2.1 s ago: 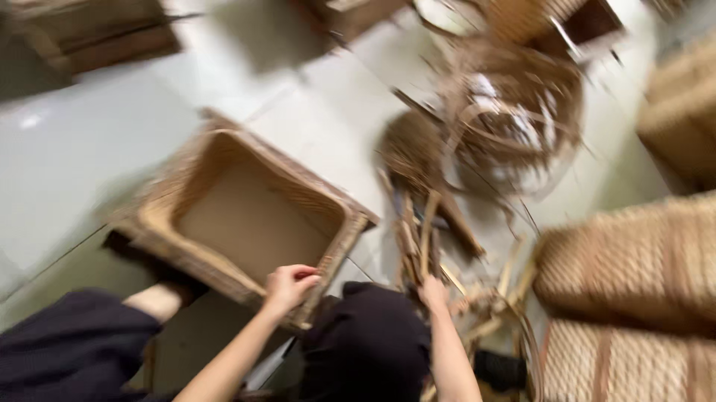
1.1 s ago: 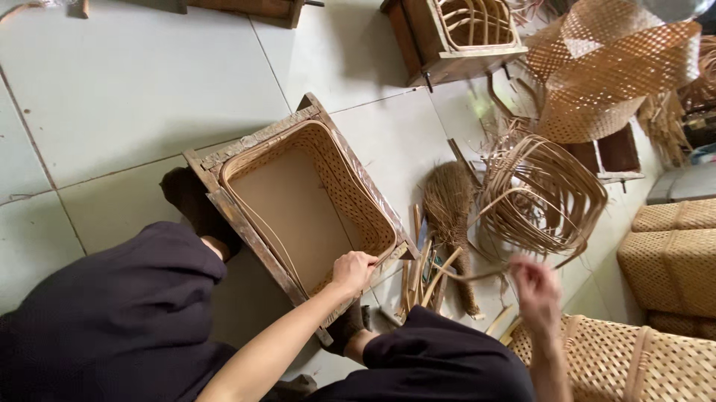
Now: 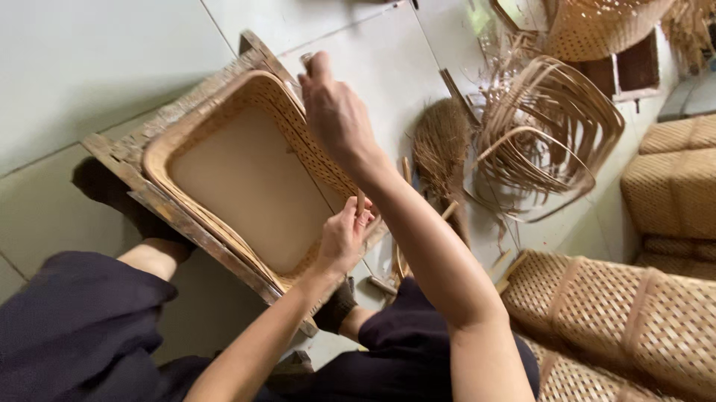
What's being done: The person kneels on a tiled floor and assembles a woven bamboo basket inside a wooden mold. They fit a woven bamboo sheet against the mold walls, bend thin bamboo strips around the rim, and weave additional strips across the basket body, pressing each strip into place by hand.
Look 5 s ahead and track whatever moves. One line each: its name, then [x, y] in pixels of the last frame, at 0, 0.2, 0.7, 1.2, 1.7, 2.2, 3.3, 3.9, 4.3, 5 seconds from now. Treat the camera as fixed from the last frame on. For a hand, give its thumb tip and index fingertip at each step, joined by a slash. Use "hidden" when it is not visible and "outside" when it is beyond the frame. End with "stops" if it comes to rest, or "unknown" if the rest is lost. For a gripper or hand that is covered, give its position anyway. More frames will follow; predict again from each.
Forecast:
long flat bamboo strip: [339, 140] [297, 129] [279, 140] [309, 141] [269, 133] stops
long thin bamboo strip: hidden hidden hidden hidden [418, 252] [411, 259] [377, 92] [305, 173] [290, 164] [287, 179]
left hand: [369, 210]/[368, 207] [355, 197]/[354, 200] [344, 202]/[344, 201] [350, 196]/[345, 202] [330, 257]/[325, 251] [282, 297]/[283, 282] [347, 241]/[344, 212] [348, 233]/[353, 223] [334, 224]/[333, 220] [314, 196]/[315, 197]
right hand: [305, 79]/[316, 75] [274, 84]/[279, 71] [266, 99]/[265, 94] [284, 127]/[285, 97] [420, 199]/[421, 192] [401, 212]/[408, 211] [378, 123]/[366, 128] [269, 125]/[285, 129] [254, 113]/[266, 104] [243, 141]/[239, 120]

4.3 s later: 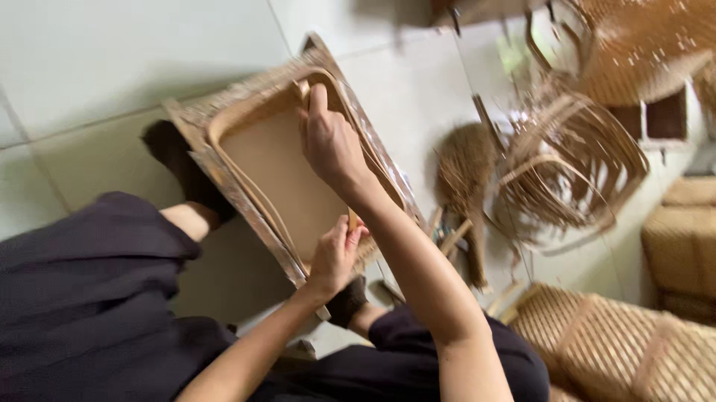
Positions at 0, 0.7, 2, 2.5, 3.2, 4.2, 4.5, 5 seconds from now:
rectangular wooden mold: [293, 173] [293, 173] [293, 173] [293, 173] [297, 176] [342, 178] stops
woven bamboo basket with rim strips: [300, 173] [300, 173] [300, 173] [300, 173] [304, 178] [342, 178] stops
long thin bamboo strip: [330, 162] [317, 178] [304, 181] [294, 182] [326, 189] stops
short bamboo strip: hidden hidden hidden hidden hidden [419, 262] [438, 255] [381, 233]
left hand: [357, 227]/[356, 224] [339, 201]/[340, 202] [227, 125]/[236, 95] [225, 126]/[233, 98] [241, 247]/[278, 218] [297, 289]/[315, 251] [301, 289]/[315, 254] [307, 298]/[318, 271]
right hand: [302, 114]/[314, 107] [283, 140]/[283, 121] [233, 101]/[229, 132] [226, 107]/[235, 128] [380, 288]/[378, 282] [388, 265]/[389, 257] [444, 225]/[442, 224] [407, 179]/[393, 181]

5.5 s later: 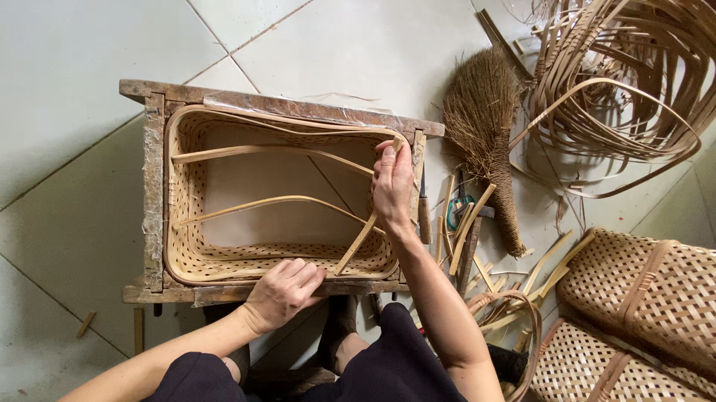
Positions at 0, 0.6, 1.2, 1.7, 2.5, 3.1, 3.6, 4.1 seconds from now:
short curved bamboo strip: [467, 226] [467, 226] [467, 226] [470, 233] [339, 208] [336, 207] [337, 211] [331, 211]
left hand: [313, 302]/[321, 270] [323, 138]/[321, 121] [326, 132]/[318, 126] [295, 307]/[289, 271] [294, 293]/[292, 267] [309, 132]/[308, 110] [305, 125]/[305, 116] [303, 124]/[304, 120]
right hand: [390, 147]/[376, 153] [360, 143]/[363, 152] [345, 152]/[355, 154] [485, 184]/[505, 180] [360, 135]/[347, 136] [334, 135]/[339, 139] [326, 139]/[332, 141] [324, 152]/[329, 141]

